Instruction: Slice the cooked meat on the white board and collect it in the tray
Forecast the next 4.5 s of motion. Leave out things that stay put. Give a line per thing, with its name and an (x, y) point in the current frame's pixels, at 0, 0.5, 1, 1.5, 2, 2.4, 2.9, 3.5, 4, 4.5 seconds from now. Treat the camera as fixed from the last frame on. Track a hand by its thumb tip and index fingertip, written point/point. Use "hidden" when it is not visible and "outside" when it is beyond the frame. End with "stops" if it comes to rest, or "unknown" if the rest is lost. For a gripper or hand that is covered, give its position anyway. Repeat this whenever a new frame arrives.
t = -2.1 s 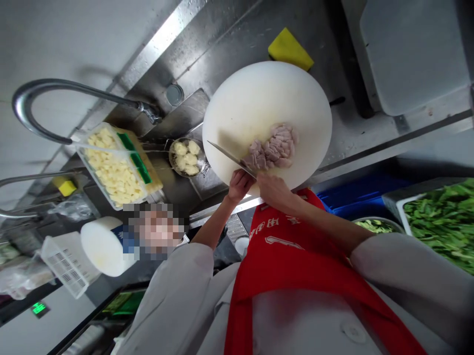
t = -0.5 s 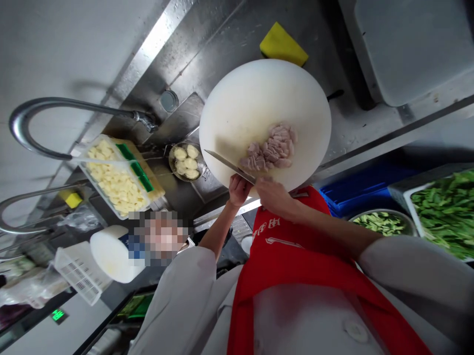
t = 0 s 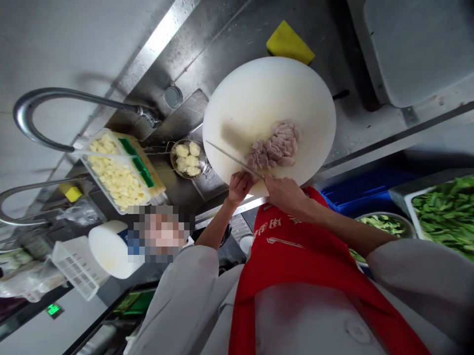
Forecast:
steel cleaver with black handle: (237, 161) (256, 183) (233, 165) (256, 183) (244, 173) (230, 162) (242, 176) (234, 165) (230, 165) (238, 174)
right hand: (272, 186)/(267, 180) (287, 204)/(281, 202) (268, 189)/(265, 189) (286, 207)/(282, 203) (281, 199)/(275, 195) (259, 183)/(255, 178) (278, 202)/(273, 199) (264, 189)/(261, 185) (257, 187)/(256, 184) (269, 197)/(268, 196)

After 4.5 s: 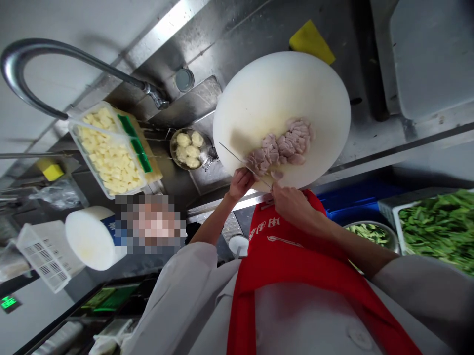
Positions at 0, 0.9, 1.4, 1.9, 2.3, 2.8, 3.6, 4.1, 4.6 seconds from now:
steel cleaver with black handle: (247, 167) (249, 171) (240, 160) (235, 156) (246, 168) (238, 153) (237, 161) (242, 163) (295, 113)
left hand: (254, 179)/(253, 175) (253, 179)/(252, 175) (253, 180)/(253, 174) (249, 180)/(249, 176) (251, 179)/(251, 174) (251, 180)/(252, 175) (251, 178)/(252, 174) (251, 177)/(252, 174) (275, 178)/(255, 161)
right hand: (277, 192)/(275, 191) (280, 197)/(278, 195) (265, 183)/(263, 181) (255, 177)/(257, 175) (271, 192)/(271, 192) (256, 173)/(259, 173) (262, 181)/(261, 179) (262, 183)/(264, 182) (314, 154)/(319, 150)

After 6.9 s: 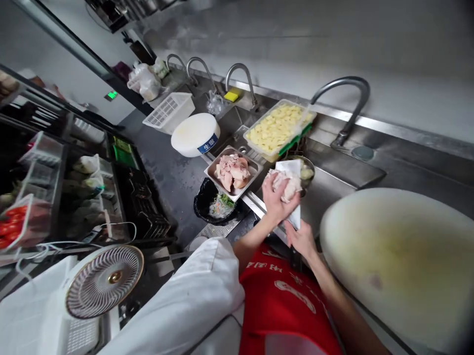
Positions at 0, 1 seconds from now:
steel cleaver with black handle: (292, 197) (245, 161)
pile of sliced cooked meat: (286, 185) (214, 163)
left hand: (296, 193)/(288, 180) (214, 157)/(215, 156)
right hand: (283, 221)/(288, 229) (245, 175)/(250, 182)

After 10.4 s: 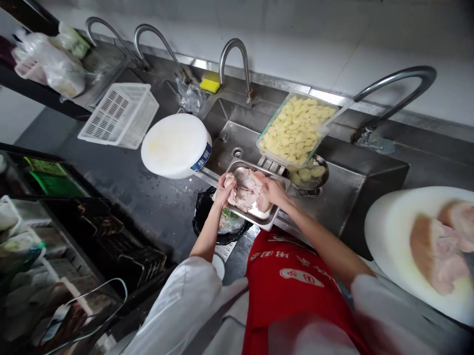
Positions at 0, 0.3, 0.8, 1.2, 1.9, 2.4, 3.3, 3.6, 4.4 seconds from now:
small chunk of cooked meat: (230, 181) (223, 193) (226, 190) (226, 193) (242, 188) (231, 195) (429, 247) (455, 251) (424, 243)
tapered slab of cooked meat: (261, 193) (263, 195) (264, 194) (265, 192) (264, 195) (316, 209) outside stops
left hand: (236, 181)/(228, 173) (227, 191)/(221, 184) (223, 188)/(226, 182) (229, 190)/(227, 183) (253, 194)/(239, 180) (232, 187)/(231, 185) (456, 252)/(424, 237) outside/(445, 237) (428, 250)/(407, 225)
right hand: (263, 186)/(259, 181) (240, 179)/(238, 173) unknown

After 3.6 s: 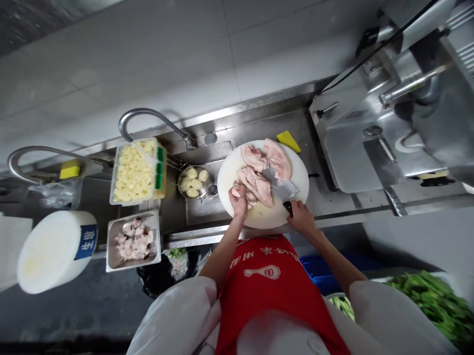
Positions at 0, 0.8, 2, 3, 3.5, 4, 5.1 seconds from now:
steel cleaver with black handle: (284, 189) (297, 228) (262, 219) (239, 202) (251, 218) (245, 203) (254, 206)
small chunk of cooked meat: (239, 192) (229, 198) (230, 209) hidden hidden (242, 210) (232, 202)
left hand: (243, 188)/(237, 186) (226, 203)/(220, 192) (233, 211)/(224, 206) unknown
right hand: (292, 217)/(291, 208) (321, 274)/(322, 268) (276, 240)/(275, 237) (257, 233)/(255, 220) (268, 248)/(263, 238) (262, 236)/(259, 231) (267, 228)/(268, 231)

